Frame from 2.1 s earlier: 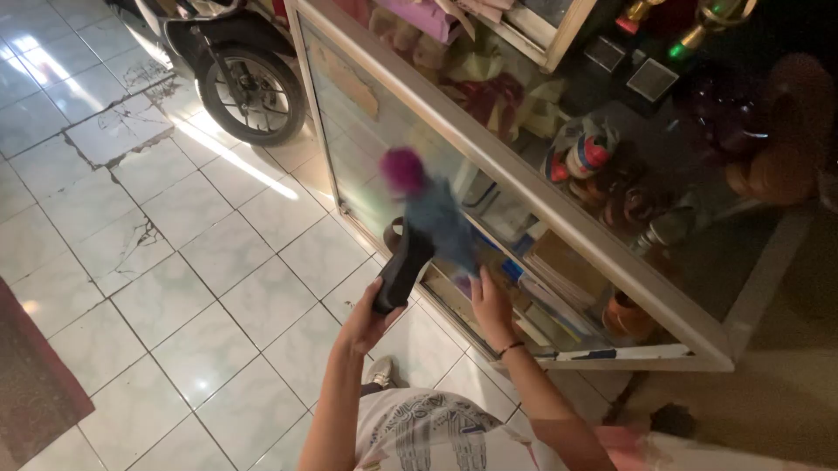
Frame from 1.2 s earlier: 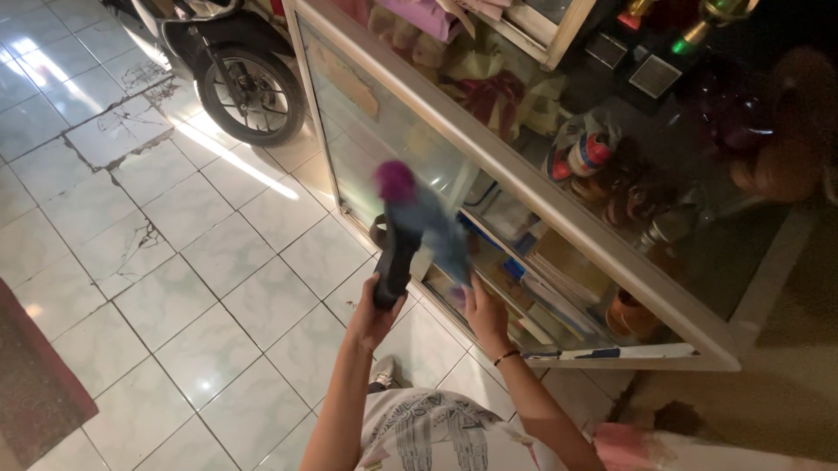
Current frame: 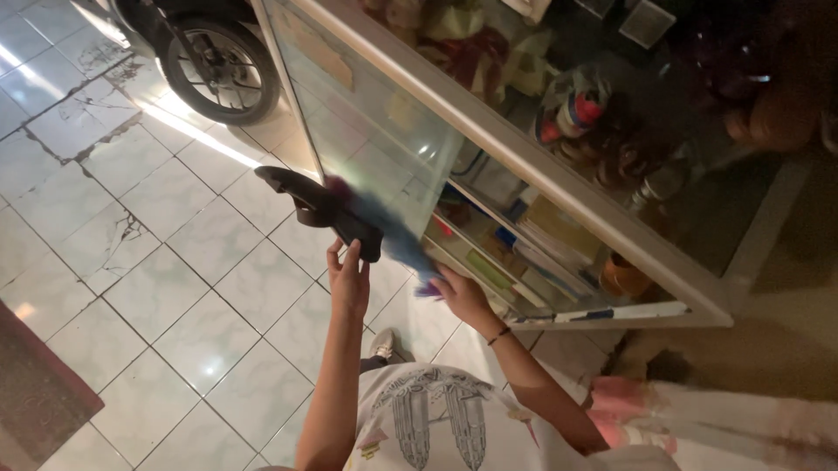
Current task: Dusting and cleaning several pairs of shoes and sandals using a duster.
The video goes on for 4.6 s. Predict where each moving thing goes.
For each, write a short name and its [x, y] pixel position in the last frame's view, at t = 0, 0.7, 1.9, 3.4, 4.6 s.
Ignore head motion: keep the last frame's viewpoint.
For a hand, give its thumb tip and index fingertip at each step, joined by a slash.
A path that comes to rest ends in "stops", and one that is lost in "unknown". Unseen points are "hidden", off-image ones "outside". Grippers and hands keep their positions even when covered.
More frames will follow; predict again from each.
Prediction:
blue and purple feather duster: [386, 233] [401, 218] [430, 201] [383, 189] [386, 195]
brown strappy sandal with black sole: [321, 212] [316, 200] [347, 186] [356, 231] [326, 190]
left hand: [355, 246]/[343, 238] [352, 239]/[341, 232] [342, 236]/[340, 226] [355, 267]/[372, 259] [328, 237]/[287, 242]
right hand: [435, 276]/[436, 265] [439, 277]/[435, 265] [465, 268]/[461, 252] [463, 215]/[439, 193] [436, 260]/[433, 239]

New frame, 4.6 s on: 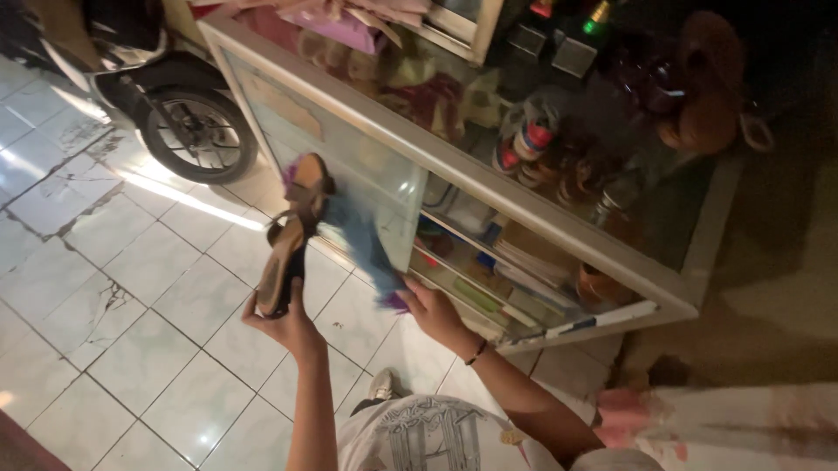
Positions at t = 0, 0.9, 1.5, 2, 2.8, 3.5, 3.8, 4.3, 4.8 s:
blue and purple feather duster: [351, 235] [634, 176] [623, 174] stops
brown strappy sandal with black sole: [291, 238] [403, 231] [416, 279] [475, 265] [546, 241] [549, 251] [550, 253] [569, 225] hidden
left hand: [296, 281]/[259, 291] [387, 271]/[341, 260] [408, 313]/[382, 284] [454, 322]/[452, 285] [514, 291]/[513, 280] [523, 298]/[522, 293] [515, 303]/[515, 304] [503, 312]/[521, 281] [594, 270]/[612, 250]
right hand: [401, 290]/[397, 270] [646, 242]/[656, 219] [427, 307]/[446, 281] [460, 308]/[470, 286] [512, 288]/[516, 288] [512, 305]/[529, 293] [525, 303]/[530, 300] [507, 314]/[522, 296] [609, 292]/[610, 271]

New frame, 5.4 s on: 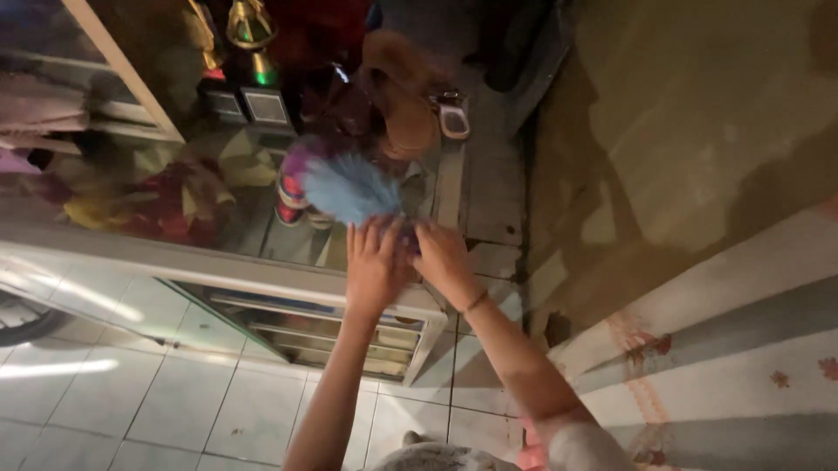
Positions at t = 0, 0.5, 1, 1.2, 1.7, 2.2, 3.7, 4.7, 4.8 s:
blue and purple feather duster: [354, 192] [397, 119] [449, 63] [464, 62] [482, 88] [508, 128] [238, 344] [233, 328] [242, 323]
brown strappy sandal with buckle: [450, 115] [450, 115] [450, 123] [449, 126] [449, 133] [452, 152] [89, 448] outside outside
left hand: [406, 248]/[401, 220] [393, 240]/[383, 212] [391, 236]/[384, 213] [389, 237]/[382, 213] [391, 240]/[383, 217] [388, 238]/[381, 219] [133, 462]/[123, 436] outside/[105, 457] outside/[117, 454]
right hand: [411, 250]/[417, 230] [463, 146]/[465, 128] [446, 122]/[456, 115] [447, 120]/[460, 116] [457, 156]/[463, 142] [466, 184]/[472, 165] [276, 372]/[278, 356] [250, 348]/[254, 330] [245, 355]/[255, 344]

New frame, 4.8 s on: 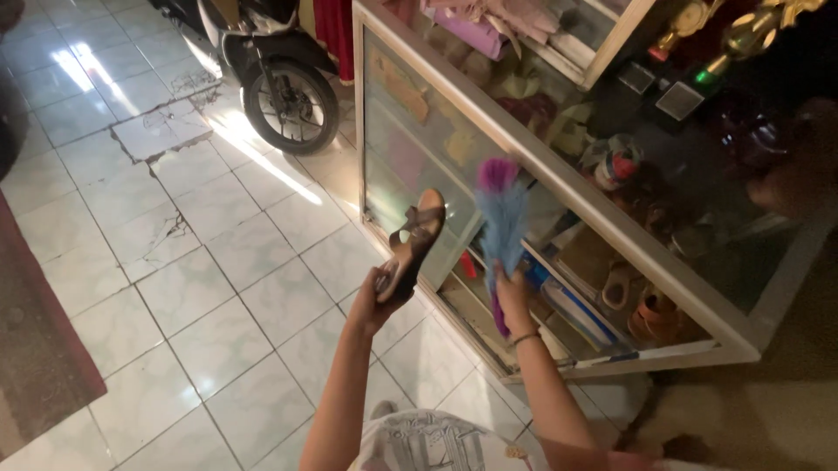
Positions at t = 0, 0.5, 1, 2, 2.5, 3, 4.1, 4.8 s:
blue and purple feather duster: [501, 235] [470, 221] [415, 251] [414, 302] [403, 267] [470, 243] [457, 217] [504, 246]
brown strappy sandal with buckle: [411, 246] [425, 264] [391, 274] [341, 274] [370, 270] [386, 273] [424, 278] [390, 278]
left hand: [384, 267]/[401, 258] [402, 277]/[429, 283] [369, 267]/[402, 277] [340, 278]/[344, 278] [348, 273]/[377, 269] [366, 279]/[391, 282] [404, 265]/[404, 250] [377, 260]/[379, 248]
right hand: [494, 260]/[496, 258] [443, 255]/[456, 251] [445, 282]/[452, 263] [444, 337]/[440, 307] [429, 300]/[435, 281] [473, 268]/[481, 258] [441, 261]/[446, 245] [557, 254]/[521, 232]

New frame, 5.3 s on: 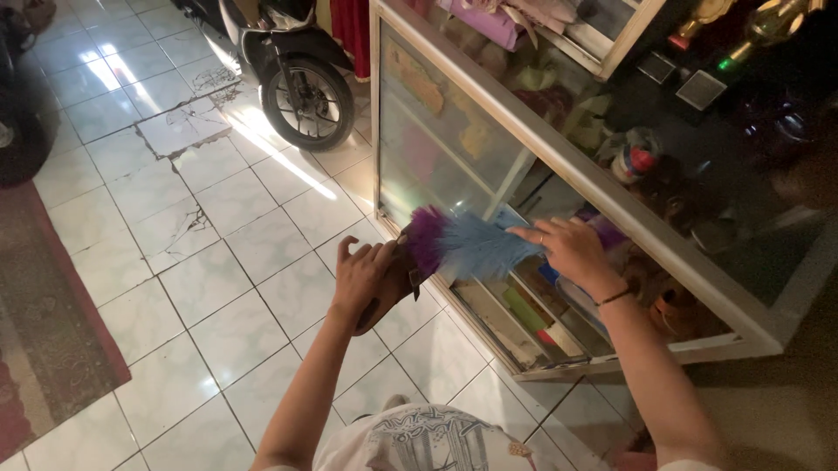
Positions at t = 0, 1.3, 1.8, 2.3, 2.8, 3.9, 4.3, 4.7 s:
blue and purple feather duster: [495, 242] [415, 275] [432, 305] [432, 292] [442, 230] [473, 208] [601, 142] [666, 158]
brown strappy sandal with buckle: [390, 279] [359, 234] [341, 233] [362, 241] [404, 240] [415, 238] [473, 222] [534, 231]
left hand: [382, 259]/[392, 242] [374, 238]/[361, 249] [335, 221]/[320, 222] [334, 239]/[344, 234] [388, 244]/[389, 238] [395, 262]/[415, 249] [468, 269]/[463, 233] [519, 283]/[520, 246]
right hand: [547, 235]/[509, 226] [450, 308]/[445, 286] [462, 325]/[461, 312] [445, 311]/[445, 322] [418, 276]/[436, 246] [490, 241]/[494, 215] [619, 188]/[632, 158] [689, 184]/[713, 155]

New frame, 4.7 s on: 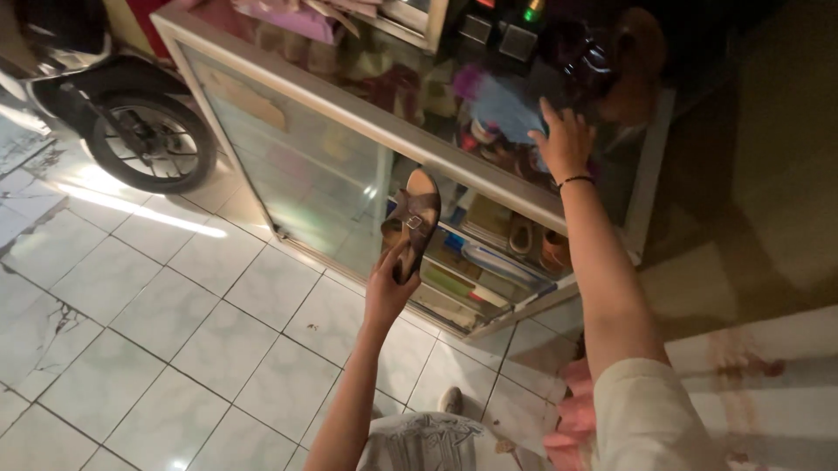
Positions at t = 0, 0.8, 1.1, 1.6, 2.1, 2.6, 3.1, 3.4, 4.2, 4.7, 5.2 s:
blue and purple feather duster: [508, 114] [524, 134] [524, 134] [524, 134] [524, 134] [521, 122] [637, 71] [681, 78] [661, 93] stops
brown strappy sandal with buckle: [412, 222] [499, 255] [530, 250] [524, 243] [523, 242] [523, 242] [523, 242] [523, 242] hidden hidden hidden
glossy maroon shoe: [585, 59] [585, 59] [585, 59] [585, 59] [585, 59] [585, 59] [585, 59] [585, 59] [584, 58] [576, 56] [554, 72]
left hand: [416, 276]/[405, 241] [502, 281]/[499, 261] [517, 276]/[524, 260] [507, 273]/[516, 259] [511, 238]/[519, 217] [554, 223]/[564, 200] [568, 196]/[583, 175] [579, 127]/[591, 94] [591, 94]/[598, 62] [592, 58]/[566, 65] [567, 104]/[530, 86]
right hand: [533, 132]/[543, 100] [484, 302]/[508, 259] [516, 269]/[537, 243] [513, 250]/[537, 230] [541, 269]/[523, 247] [557, 178]/[575, 144] [642, 159]/[644, 150] [651, 151]/[653, 147] [643, 159]/[637, 160] stops

